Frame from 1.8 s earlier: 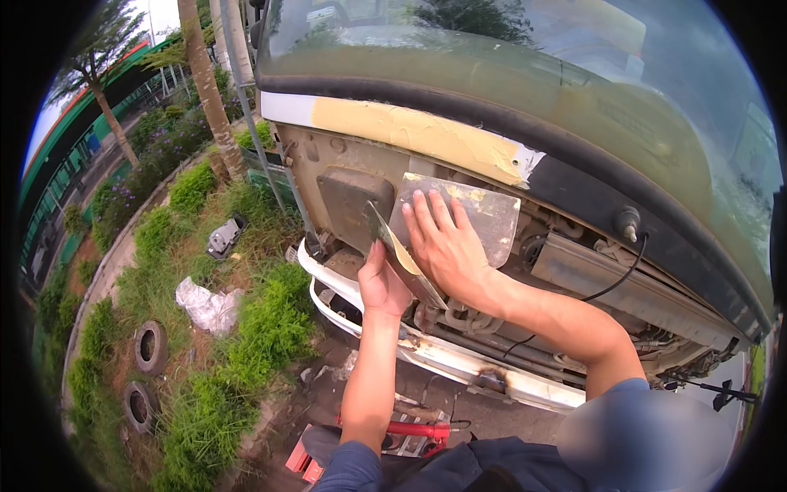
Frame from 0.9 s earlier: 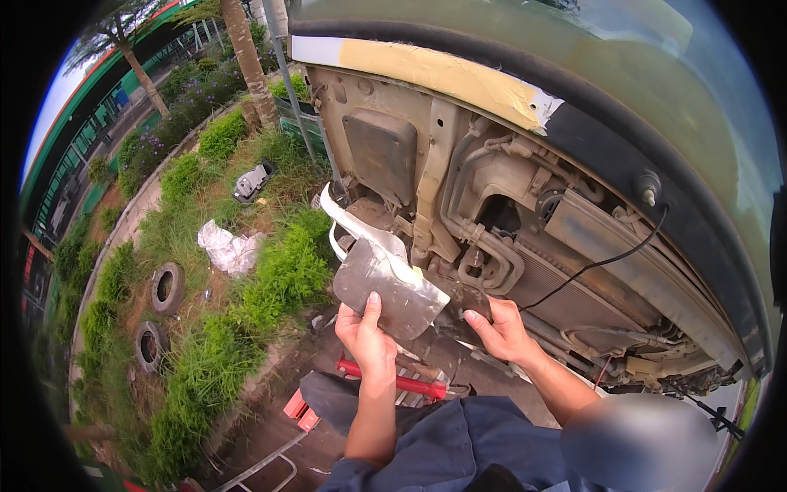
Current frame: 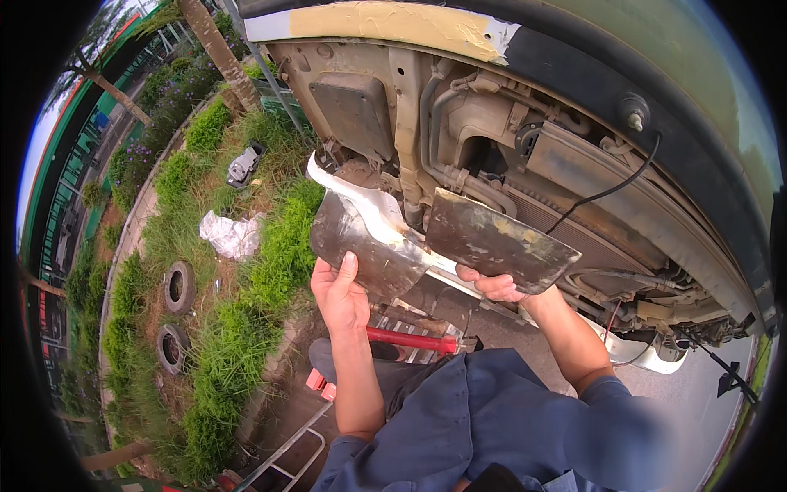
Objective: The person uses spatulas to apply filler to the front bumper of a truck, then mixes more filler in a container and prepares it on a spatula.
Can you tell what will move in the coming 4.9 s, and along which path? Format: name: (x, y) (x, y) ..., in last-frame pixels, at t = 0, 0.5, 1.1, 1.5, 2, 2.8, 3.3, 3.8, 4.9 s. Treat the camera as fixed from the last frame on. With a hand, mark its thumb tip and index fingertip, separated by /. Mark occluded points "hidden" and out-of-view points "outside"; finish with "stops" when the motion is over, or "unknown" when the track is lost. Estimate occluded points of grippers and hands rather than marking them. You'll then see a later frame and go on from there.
smaller metal filler spatula: (366, 248) (435, 284) (360, 290) (345, 289) (360, 293) (354, 293) (359, 288) stops
larger stained metal filler spatula: (499, 241) (462, 326) (435, 313) (485, 257) outside (327, 8) (337, 5) hidden (337, 9)
left hand: (352, 253)/(342, 234) (414, 289)/(403, 268) (345, 294)/(335, 284) (330, 297)/(324, 285) (354, 297)/(352, 291) (344, 297)/(341, 292) (348, 292)/(346, 287) stops
right hand: (494, 230)/(468, 257) (441, 274)/(424, 272) (444, 320)/(441, 307) (492, 258)/(488, 237) (395, 7)/outside outside outside (332, 0)/(329, 1) outside

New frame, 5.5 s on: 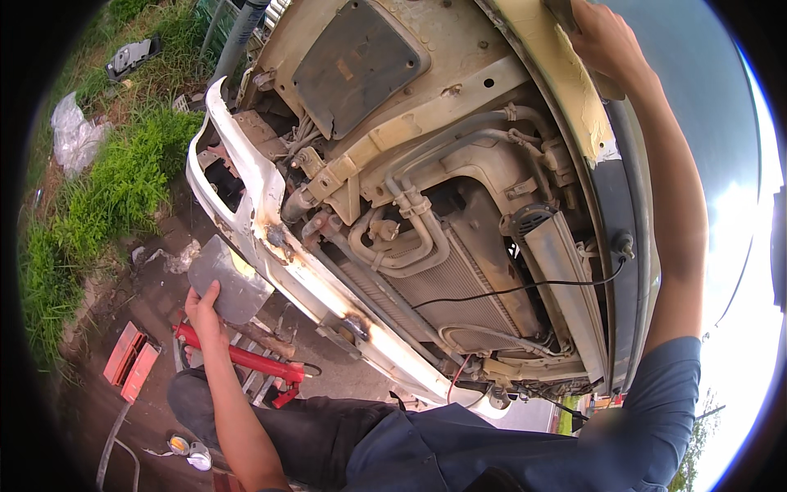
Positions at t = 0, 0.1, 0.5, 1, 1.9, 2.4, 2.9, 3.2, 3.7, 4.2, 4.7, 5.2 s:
smaller metal filler spatula: (230, 280) (230, 280) (231, 278) (234, 278) (238, 278) (240, 279) (238, 277) (240, 274) (283, 286) (295, 278) (287, 280) (299, 311)
larger stained metal filler spatula: (561, 15) (561, 14) (565, 22) (574, 32) (589, 64) (597, 77) (604, 94) (624, 130) (373, 241) (358, 239) (348, 277) (392, 249)
left hand: (213, 282)/(209, 273) (214, 281)/(209, 273) (216, 278)/(210, 269) (220, 279)/(214, 268) (222, 276)/(218, 268) (223, 278)/(219, 268) (223, 277)/(218, 268) (226, 274)/(221, 265) (268, 289)/(264, 271) (281, 286)/(274, 272) (273, 283)/(265, 272) (283, 314)/(274, 299)
right hand: (587, 29)/(580, 23) (589, 30)/(581, 23) (591, 39)/(594, 32) (601, 57)/(600, 47) (617, 91)/(617, 81) (623, 103)/(623, 95) (629, 123)/(630, 116) (642, 165)/(643, 147) (390, 238)/(387, 223) (373, 244)/(370, 226) (357, 282)/(350, 262) (416, 252)/(412, 234)

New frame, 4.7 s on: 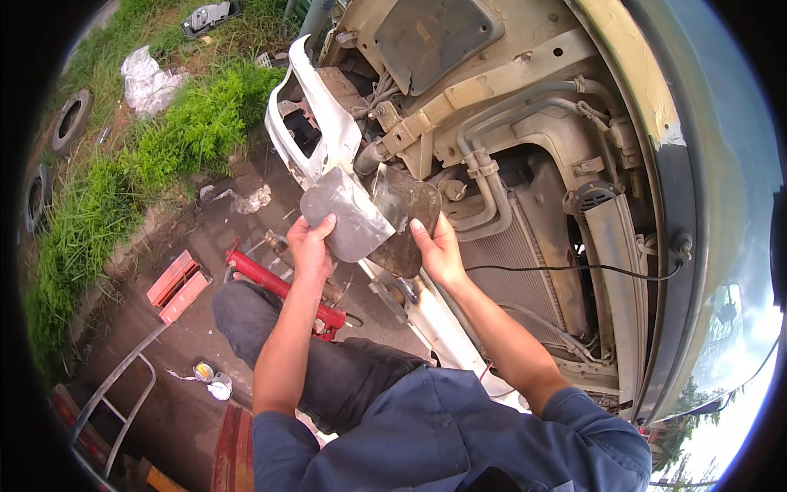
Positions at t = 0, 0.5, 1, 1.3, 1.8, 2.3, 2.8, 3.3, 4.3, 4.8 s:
smaller metal filler spatula: (346, 215) (348, 238) (376, 246) (390, 251) (375, 179) (475, 226) (504, 278) (407, 207) (350, 233) (374, 258)
larger stained metal filler spatula: (405, 219) (451, 198) (448, 274) (479, 256) (483, 290) (499, 288) (425, 286) (486, 271) (484, 258) (440, 256)
left hand: (331, 215)/(326, 204) (332, 238)/(327, 223) (358, 240)/(351, 221) (372, 241)/(369, 220) (360, 179)/(355, 147) (464, 225)/(460, 192) (495, 288)/(490, 257) (410, 240)/(381, 202) (338, 271)/(325, 252) (386, 295)/(372, 271)
right hand: (412, 225)/(410, 206) (474, 205)/(473, 188) (459, 272)/(459, 244) (492, 266)/(486, 237) (498, 278)/(497, 243) (492, 267)/(476, 291) (435, 259)/(421, 239) (503, 265)/(502, 241) (509, 248)/(502, 227) (466, 235)/(455, 210)

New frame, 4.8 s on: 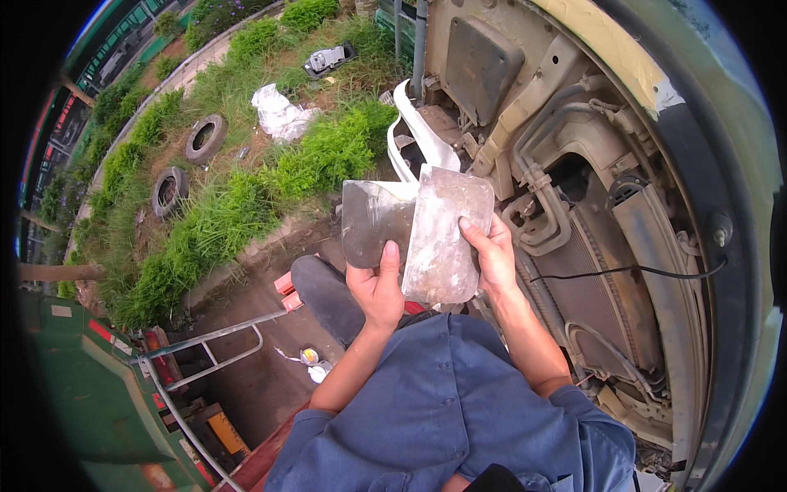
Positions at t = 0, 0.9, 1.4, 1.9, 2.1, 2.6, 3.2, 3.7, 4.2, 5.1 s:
smaller metal filler spatula: (380, 223) (392, 220) (412, 248) (395, 218) (400, 224) (387, 233) (411, 233) (408, 236) (380, 234) (358, 268)
larger stained metal filler spatula: (448, 236) (517, 232) (499, 245) (509, 237) (503, 228) (483, 224) (497, 220) (496, 216) (514, 217) (448, 243)
left hand: (386, 245)/(380, 230) (363, 243)/(374, 226) (402, 282)/(401, 254) (375, 255)/(371, 224) (387, 265)/(385, 237) (379, 265)/(381, 239) (401, 260)/(409, 242) (399, 259)/(409, 242) (386, 232)/(417, 228) (411, 232)/(439, 227)
right hand: (465, 222)/(462, 205) (542, 227)/(540, 210) (522, 237)/(521, 221) (533, 234)/(532, 217) (524, 222)/(523, 206) (509, 217)/(507, 202) (511, 215)/(507, 199) (511, 211)/(508, 193) (536, 210)/(535, 194) (474, 231)/(472, 217)

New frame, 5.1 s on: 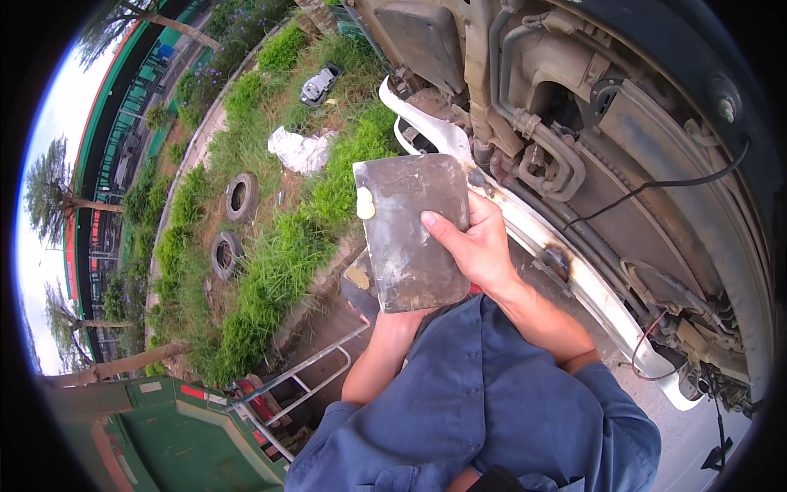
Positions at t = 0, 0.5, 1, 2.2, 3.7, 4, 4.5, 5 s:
smaller metal filler spatula: (359, 276) (371, 250) (380, 228) (403, 238) (394, 221) (401, 222) (370, 219) (399, 230)
larger stained metal filler spatula: (413, 232) (407, 242) (536, 172) (496, 178) (486, 199) (488, 202) (480, 229) (503, 206)
left hand: (397, 229)/(424, 215) (393, 223)/(414, 201) (344, 222)/(358, 223) (385, 239)/(373, 226) (371, 219)/(365, 210) (379, 219)/(373, 211) (348, 218)/(343, 207) (377, 229)/(370, 221)
right hand: (434, 213)/(431, 199) (425, 225)/(421, 209) (568, 164)/(564, 149) (527, 181)/(532, 159) (498, 213)/(509, 191) (499, 210)/(510, 193) (499, 221)/(506, 199) (518, 216)/(530, 189)

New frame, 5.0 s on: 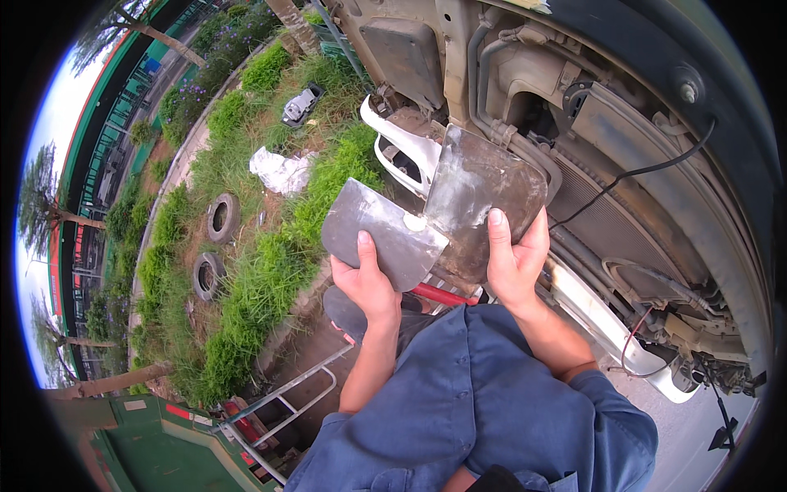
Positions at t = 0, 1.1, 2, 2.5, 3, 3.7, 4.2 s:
smaller metal filler spatula: (382, 235) (327, 220) (416, 241) (338, 236) (346, 256) (357, 262) (359, 256)
larger stained metal filler spatula: (482, 203) (467, 255) (447, 232) (436, 219) (419, 238) (426, 223) (434, 250)
left hand: (362, 234)/(354, 228) (307, 221)/(302, 208) (393, 239)/(383, 222) (338, 256)/(328, 245) (359, 276)/(349, 262) (347, 275)/(333, 260) (352, 266)/(337, 250)
right hand: (497, 212)/(507, 187) (477, 231)/(472, 210) (440, 235)/(441, 225) (454, 210)/(449, 195) (434, 227)/(427, 213) (440, 243)/(437, 223) (447, 277)/(458, 271)

